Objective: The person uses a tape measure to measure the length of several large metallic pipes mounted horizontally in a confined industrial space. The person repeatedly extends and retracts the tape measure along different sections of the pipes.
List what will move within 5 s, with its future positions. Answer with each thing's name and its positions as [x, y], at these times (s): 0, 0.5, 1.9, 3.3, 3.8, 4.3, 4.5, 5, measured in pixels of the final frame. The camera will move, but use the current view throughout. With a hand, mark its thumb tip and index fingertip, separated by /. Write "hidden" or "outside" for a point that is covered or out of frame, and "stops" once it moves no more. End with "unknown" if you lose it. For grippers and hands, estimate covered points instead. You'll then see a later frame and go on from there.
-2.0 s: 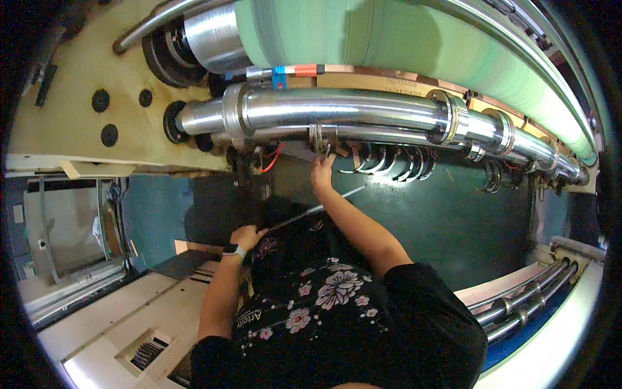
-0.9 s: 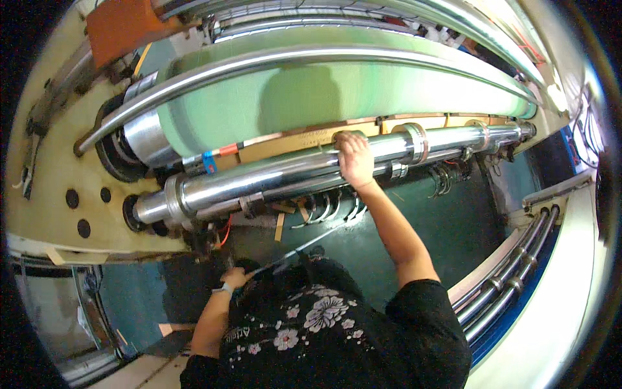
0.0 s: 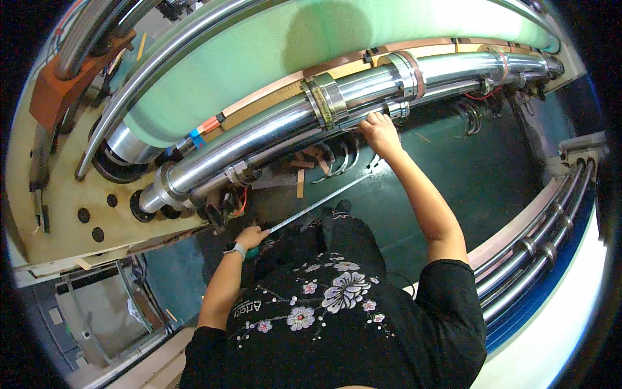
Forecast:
green tape measure with extended blade: [270, 230] [266, 236] [269, 234] [249, 238] [255, 238] [260, 246] [265, 241] [271, 233]
metal hex key: [356, 127] [351, 132] [348, 136] [336, 133] [319, 143] [323, 132] [336, 134] [344, 138]
left hand: [269, 232]/[259, 237] [268, 236]/[258, 242] [270, 234]/[258, 240] [251, 238]/[238, 240] [258, 241]/[244, 241] [263, 245]/[252, 245] [269, 241]/[257, 245] [267, 236]/[261, 245]
right hand: [364, 130]/[364, 127] [368, 133]/[366, 129] [364, 134]/[365, 129] [340, 134]/[331, 132] [331, 119]/[325, 123] [328, 129]/[327, 132] [336, 128]/[332, 130] [328, 127]/[328, 127]

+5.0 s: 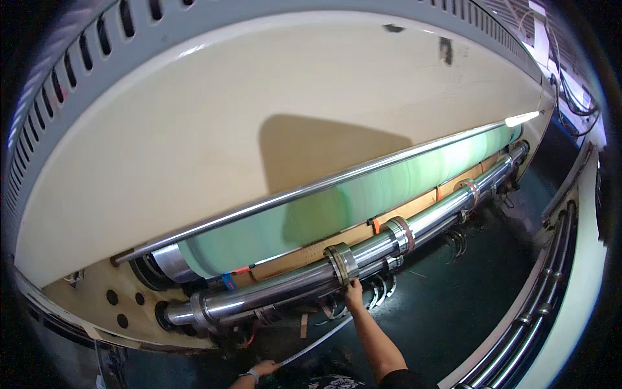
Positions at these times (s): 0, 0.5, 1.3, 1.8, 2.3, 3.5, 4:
green tape measure with extended blade: [280, 365] [289, 360] [283, 362] [270, 359] [272, 361] [268, 362] [267, 362]
metal hex key: [347, 287] [291, 309] hidden hidden hidden hidden [258, 300]
steel shaft collar with yellowish band: [341, 264] [290, 281] [256, 294] [246, 306] [246, 305] [250, 299] [247, 298]
left hand: [277, 366]/[269, 374] [291, 361]/[282, 367] [285, 362]/[278, 366] [270, 361]/[262, 363] [272, 363]/[264, 364] [266, 364]/[263, 367] [265, 364]/[262, 369]
right hand: [335, 279]/[334, 279] [299, 297]/[302, 300] [256, 277]/[260, 273] [240, 280]/[242, 277] [236, 281]/[242, 279] [242, 280]/[245, 276] [264, 300]/[262, 298]

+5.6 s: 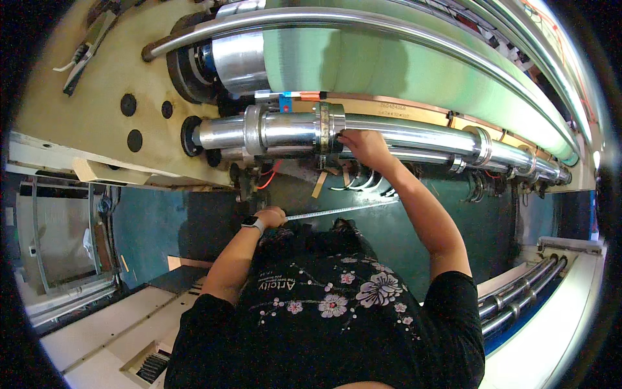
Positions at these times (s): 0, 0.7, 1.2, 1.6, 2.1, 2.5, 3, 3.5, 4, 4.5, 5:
green tape measure with extended blade: [288, 218] [285, 223] [285, 225] [288, 224] [287, 224] [287, 220] [277, 213] [314, 205] [418, 205] [477, 197] [494, 198]
metal hex key: [339, 138] [348, 129] [375, 110] [343, 129] [342, 135] [342, 137] [334, 146] [357, 161] [486, 216] [530, 182] hidden
left hand: [285, 219]/[280, 223] [283, 225]/[277, 229] [285, 228]/[279, 232] [287, 226]/[281, 231] [285, 227]/[280, 228] [284, 223]/[279, 225] [274, 215]/[271, 215] [315, 206]/[307, 203] [419, 205]/[413, 203] [479, 197]/[475, 195] [497, 199]/[493, 198]
right hand: [342, 140]/[346, 137] [353, 130]/[354, 128] [348, 129]/[343, 128] [349, 133]/[348, 132] [345, 141]/[351, 139] [346, 143]/[348, 143] [334, 140]/[330, 153] [362, 166]/[362, 165] [486, 215]/[483, 214] [528, 183]/[527, 183] [524, 156]/[523, 153]

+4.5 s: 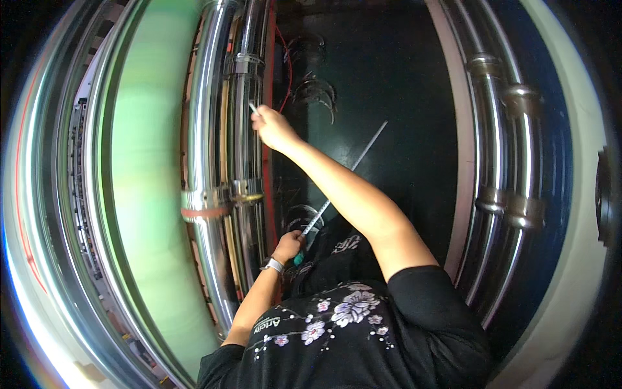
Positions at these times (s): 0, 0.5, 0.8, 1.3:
green tape measure with extended blade: [303, 235] [302, 205] [306, 205] [302, 223]
left hand: [303, 237]/[302, 237] [302, 211]/[302, 214] [305, 210]/[304, 212] [300, 231]/[300, 229]
right hand: [257, 118]/[258, 122] [219, 98]/[214, 105] [217, 101]/[209, 103] [214, 93]/[203, 95]

